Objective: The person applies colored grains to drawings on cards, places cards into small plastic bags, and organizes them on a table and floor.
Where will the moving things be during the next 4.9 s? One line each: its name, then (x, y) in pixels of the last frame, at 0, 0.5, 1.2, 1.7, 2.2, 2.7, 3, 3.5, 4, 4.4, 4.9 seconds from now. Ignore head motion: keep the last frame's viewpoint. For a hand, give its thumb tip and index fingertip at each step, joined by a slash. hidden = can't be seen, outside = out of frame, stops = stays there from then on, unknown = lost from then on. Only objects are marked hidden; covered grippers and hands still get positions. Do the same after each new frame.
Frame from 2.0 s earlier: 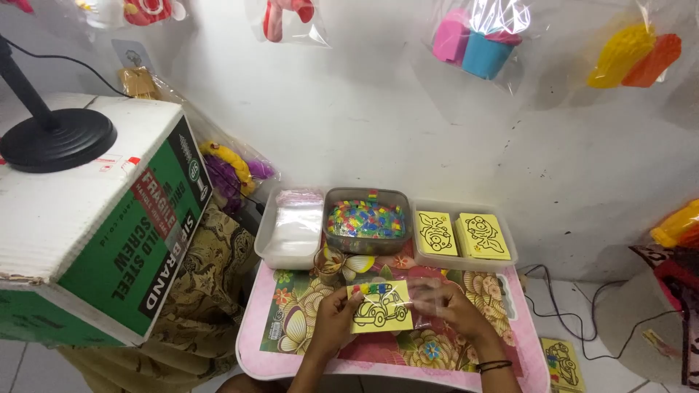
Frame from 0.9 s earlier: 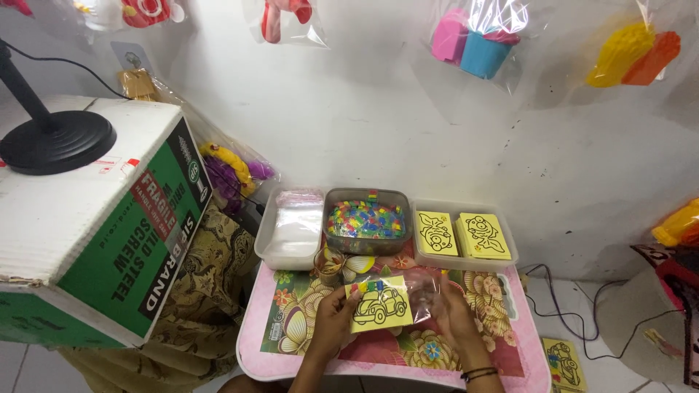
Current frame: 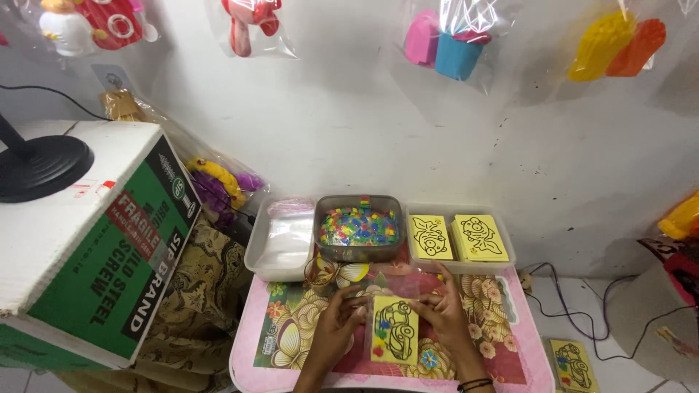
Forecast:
yellow car card in clear bag: (394, 330) (392, 334) (393, 333) (395, 333) (394, 331) (396, 322) (398, 319) (397, 318) (411, 309) (491, 332) outside
right hand: (413, 306)/(436, 262) (404, 314)/(401, 293) (408, 309)/(406, 309) (407, 306)/(405, 307) (408, 309)/(409, 286) (413, 306)/(412, 295) (412, 304)/(408, 299) (411, 307)/(408, 295) (425, 301)/(423, 295) (505, 325)/(500, 313) outside

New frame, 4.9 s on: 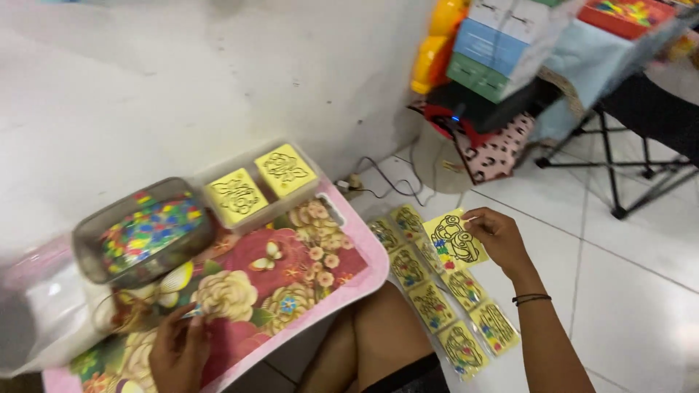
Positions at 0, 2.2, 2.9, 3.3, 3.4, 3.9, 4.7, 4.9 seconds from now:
yellow car card in clear bag: (454, 240) (454, 334) (455, 339) (459, 344) (459, 344) hidden hidden hidden
left hand: (198, 324)/(193, 308) (194, 325)/(192, 315) (199, 323)/(200, 312) (204, 325)/(206, 313) (208, 325)/(210, 313) (204, 331)/(209, 319) (61, 324)/(60, 302) (82, 331)/(85, 324)
right hand: (467, 230)/(463, 221) (442, 352)/(445, 337) (463, 327)/(470, 310) (441, 272)/(445, 254) (413, 249)/(416, 228) (234, 286)/(235, 280) (245, 271)/(249, 273) (246, 270)/(249, 272)

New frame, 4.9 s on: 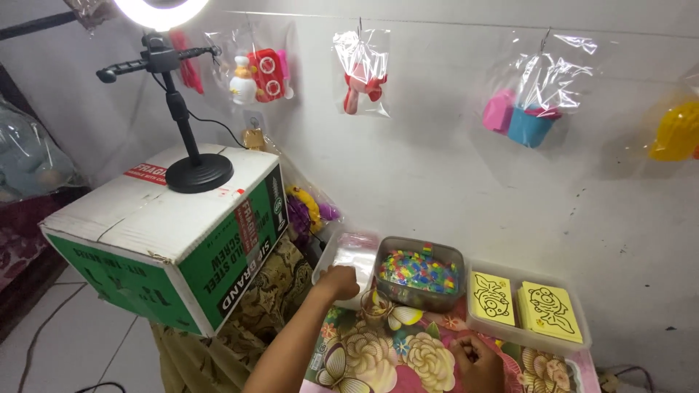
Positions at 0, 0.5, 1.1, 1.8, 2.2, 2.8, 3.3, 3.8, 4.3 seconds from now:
empty clear plastic bag: (354, 260) (355, 264) (405, 274) (448, 340) (448, 338) (447, 339) (442, 339) stops
left hand: (348, 286)/(348, 283) (343, 278)/(348, 283) (398, 254)/(410, 254) (433, 323)/(448, 331) (412, 320)/(431, 323) (419, 335)/(419, 336) (413, 328)/(416, 329) (417, 335)/(422, 331) (410, 332)/(406, 346)
right hand: (454, 346)/(454, 350) (455, 349)/(454, 352) (470, 344)/(457, 343) (484, 347)/(470, 325) (480, 342)/(490, 316) (476, 342)/(493, 318) (473, 342)/(479, 327) (469, 343)/(476, 325) (466, 344)/(472, 334)

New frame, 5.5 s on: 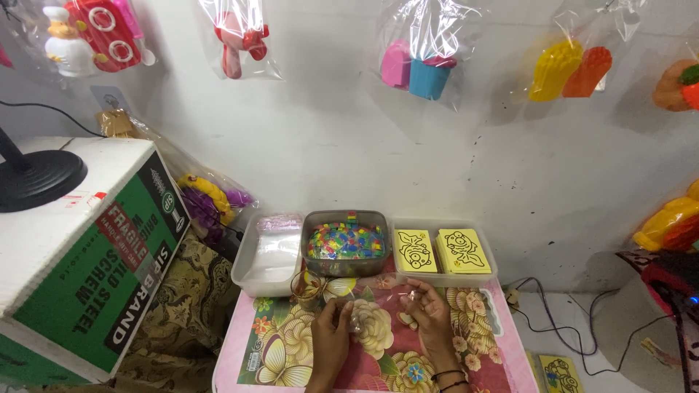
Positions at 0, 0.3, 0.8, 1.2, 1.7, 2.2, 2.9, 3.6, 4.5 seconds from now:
right hand: (404, 302)/(409, 281) (404, 301)/(407, 287) (411, 300)/(413, 283) (405, 300)/(406, 285) (407, 299)/(409, 283) (406, 299)/(407, 283) (409, 304)/(403, 302) (408, 307)/(395, 309) (403, 310)/(395, 329)

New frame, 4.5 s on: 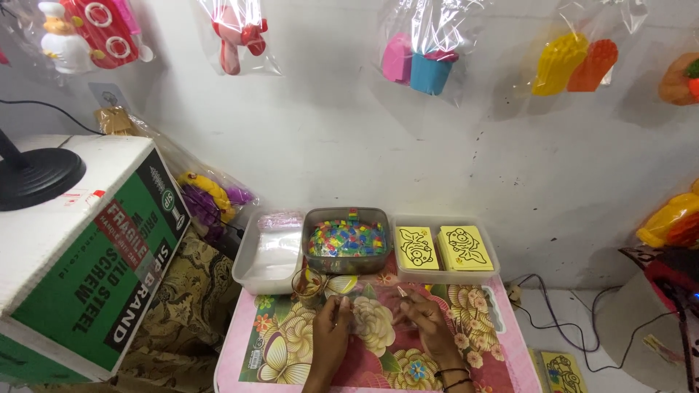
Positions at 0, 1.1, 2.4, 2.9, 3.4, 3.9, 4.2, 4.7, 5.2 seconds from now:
empty clear plastic bag: (377, 309) (377, 309) (375, 300) (373, 298) (376, 297) (377, 297) (376, 298) (373, 296) (372, 294)
yellow fish drawing card: (417, 248) (417, 248) (417, 248) (417, 248) (417, 248) (420, 241) (419, 236) (467, 262) (445, 275)
left hand: (347, 302)/(353, 316) (354, 305)/(355, 312) (342, 296)/(350, 308) (340, 297)/(348, 307) (340, 298)/(349, 302) stops
right hand: (404, 307)/(396, 326) (402, 304)/(388, 311) (418, 292)/(404, 294) (458, 282)/(444, 287) (428, 260)/(442, 264) (437, 256)/(442, 256) (430, 243)/(434, 243) (457, 275)/(470, 261) (437, 291)/(476, 270)

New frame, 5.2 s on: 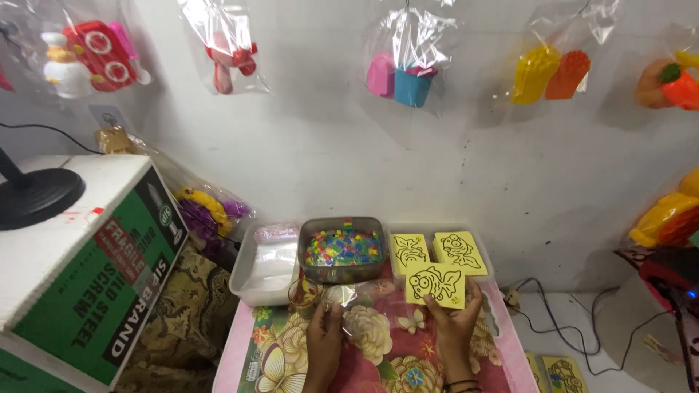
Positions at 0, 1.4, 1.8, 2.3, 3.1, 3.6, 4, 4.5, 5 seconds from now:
empty clear plastic bag: (365, 307) (367, 319) (373, 336) (365, 332) (368, 326) (365, 322) (368, 317) stops
yellow fish drawing card: (435, 285) (407, 303) (407, 303) (410, 298) (424, 293) (432, 291) (428, 292) stops
left hand: (337, 309)/(346, 312) (349, 334)/(359, 323) (352, 345)/(366, 336) (364, 332)/(366, 314) (355, 322)/(359, 324) (353, 318)/(356, 326) (355, 321)/(360, 325) stops
right hand: (429, 301)/(467, 280) (430, 304)/(408, 310) (411, 313)/(409, 307) (412, 308)/(409, 304) (428, 307)/(427, 293) (435, 305)/(436, 293) (430, 305)/(430, 295) stops

